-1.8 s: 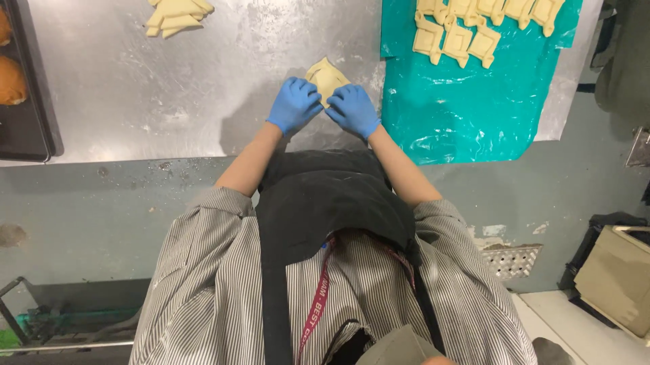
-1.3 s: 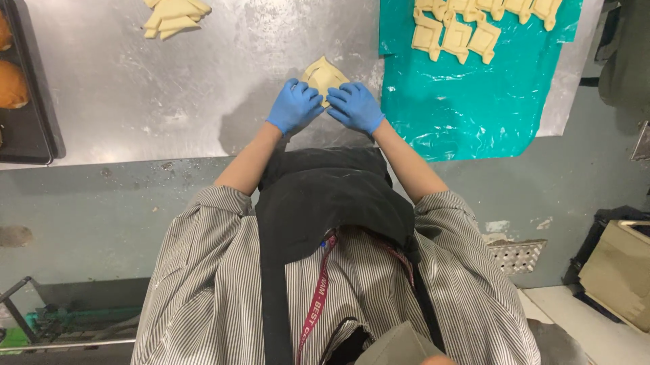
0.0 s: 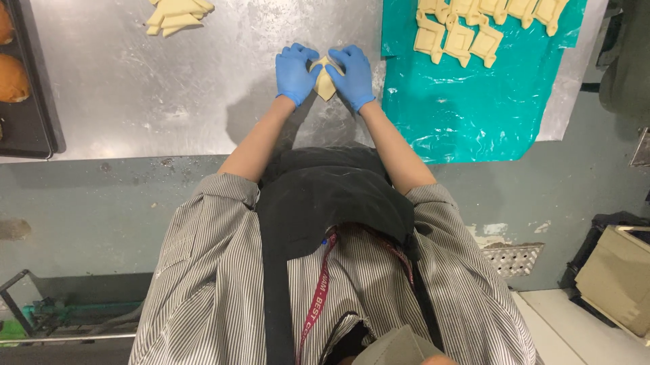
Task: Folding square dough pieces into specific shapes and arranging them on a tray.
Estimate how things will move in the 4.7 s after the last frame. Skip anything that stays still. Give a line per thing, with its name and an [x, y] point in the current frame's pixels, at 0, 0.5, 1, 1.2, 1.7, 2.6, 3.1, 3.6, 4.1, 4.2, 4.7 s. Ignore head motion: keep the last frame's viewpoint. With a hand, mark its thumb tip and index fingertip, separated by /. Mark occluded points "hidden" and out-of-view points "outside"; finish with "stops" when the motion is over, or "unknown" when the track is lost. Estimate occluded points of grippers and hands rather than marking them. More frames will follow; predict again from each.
left hand: [319, 65]/[316, 58] [320, 73]/[322, 67] [318, 103]/[320, 97] [318, 104]/[322, 98] [317, 115]/[322, 102] [315, 93]/[314, 72] [312, 86]/[310, 75] [316, 100]/[318, 89] [325, 101]/[326, 92] [325, 104]/[328, 90] [312, 109]/[317, 92]
right hand: [328, 67]/[332, 53] [329, 72]/[331, 63] [333, 101]/[329, 93] [332, 105]/[329, 97] [334, 101]/[333, 93] [322, 98]/[327, 90] [317, 90]/[323, 87] [328, 98]/[328, 81] [341, 84]/[341, 78] [340, 88]/[338, 81] [330, 111]/[326, 96]

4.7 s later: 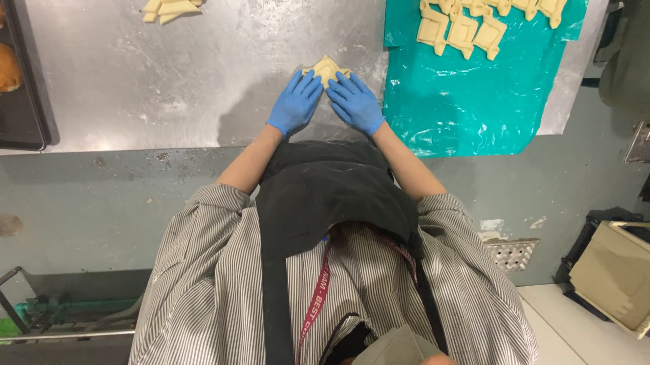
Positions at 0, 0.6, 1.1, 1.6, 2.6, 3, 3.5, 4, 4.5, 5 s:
diamond-folded dough piece: [326, 72] [320, 70] [326, 72] [337, 73] [379, 69] [544, 35] [528, 42] [538, 46] [527, 42] [527, 42]
left hand: [314, 101]/[319, 84] [321, 104]/[326, 88] [322, 101]/[322, 70] [327, 64]/[322, 53] [374, 73]/[380, 57] [348, 63]/[343, 40] [321, 63]/[316, 45] [292, 34]/[284, 35] [295, 55]/[286, 54] [294, 56]/[288, 57]
right hand: [332, 103]/[328, 88] [328, 83]/[327, 65] [328, 94]/[330, 62] [340, 78]/[354, 43] [365, 76]/[368, 67] [541, 37]/[548, 26] [521, 43]/[532, 34] [545, 29]/[581, 21] outside outside

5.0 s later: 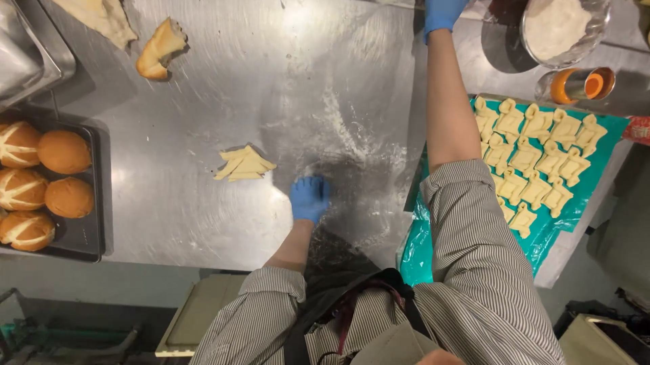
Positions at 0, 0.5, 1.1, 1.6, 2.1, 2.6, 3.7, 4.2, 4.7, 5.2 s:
stack of dough triangles: hidden [380, 41] [249, 183] [264, 182] [254, 175] [253, 165] stops
left hand: [325, 184]/[320, 183] [325, 177]/[319, 177] [272, 229]/[273, 229] [271, 189]/[257, 163] [256, 182]/[247, 154] [252, 165]/[249, 158] [254, 172]/[252, 148] [258, 174]/[248, 139] [256, 173]/[253, 156] [255, 174]/[251, 158]
right hand: outside [376, 35]/[387, 22] [264, 174]/[268, 154] [346, 205]/[347, 196] [353, 207]/[353, 200] [358, 208]/[357, 201] [363, 204]/[362, 196] stops

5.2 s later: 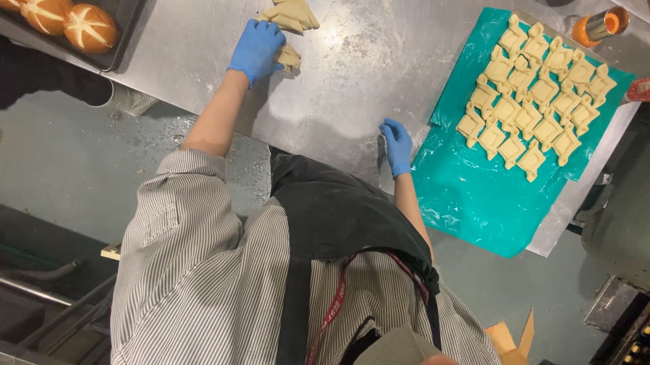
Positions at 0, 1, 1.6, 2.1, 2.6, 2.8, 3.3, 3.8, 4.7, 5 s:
diamond-folded dough piece: hidden [329, 77] [374, 97] [379, 107] [373, 114] [375, 113] [373, 113] [371, 116] [378, 113] [376, 115]
left hand: [282, 63]/[282, 41] [329, 76]/[328, 69] [366, 97]/[371, 91] [370, 96]/[373, 91] [368, 102]/[366, 97] [374, 102]/[371, 97] [374, 99]/[372, 94] [366, 106]/[363, 98] [369, 133]/[371, 122] [364, 143]/[366, 132]
right hand: [384, 127]/[385, 120] [368, 109]/[369, 100] [374, 106]/[381, 100] [389, 110]/[390, 104] [384, 114]/[386, 111] [384, 107]/[389, 105] [381, 102]/[388, 99] [389, 116]/[393, 109] [370, 133]/[375, 126] [374, 136]/[376, 130]

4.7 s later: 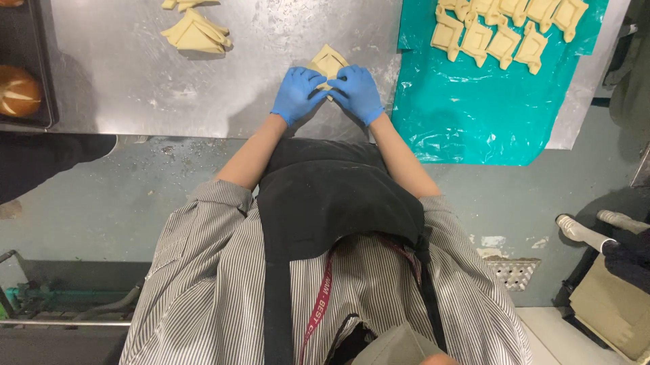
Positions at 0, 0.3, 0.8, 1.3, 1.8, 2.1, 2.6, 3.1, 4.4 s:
diamond-folded dough piece: [328, 68] [327, 71] [322, 72] [323, 76] [325, 77] [326, 80] [326, 79] [324, 80] [332, 84]
left hand: [327, 94]/[323, 81] [325, 107]/[322, 94] [325, 101]/[319, 93] [319, 69]/[317, 70] [320, 95]/[317, 91] [319, 76]/[316, 75] [320, 75]/[315, 73] [314, 83]/[314, 78] [330, 66]/[329, 59]
right hand: [329, 94]/[330, 84] [334, 94]/[333, 88] [326, 100]/[328, 93] [330, 68]/[330, 58] [337, 97]/[338, 87] [331, 80]/[334, 72] [331, 72]/[336, 72] [330, 81]/[331, 76] [338, 70]/[338, 60]

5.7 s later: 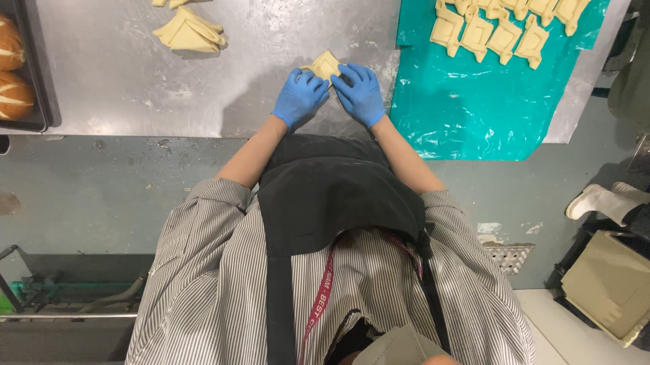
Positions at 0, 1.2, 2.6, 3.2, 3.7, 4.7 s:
diamond-folded dough piece: [326, 67] [335, 70] [461, 45] [571, 47] [568, 49] [568, 56]
left hand: [326, 95]/[326, 84] [332, 89]/[332, 61] [362, 61]/[358, 36] [334, 74]/[327, 74] [331, 74]/[323, 76] [224, 32]/[213, 20]
right hand: [338, 90]/[332, 76] [331, 101]/[332, 71] [447, 54]/[447, 49] [555, 58]/[567, 49] [550, 61]/[571, 54] [332, 74]/[336, 56]

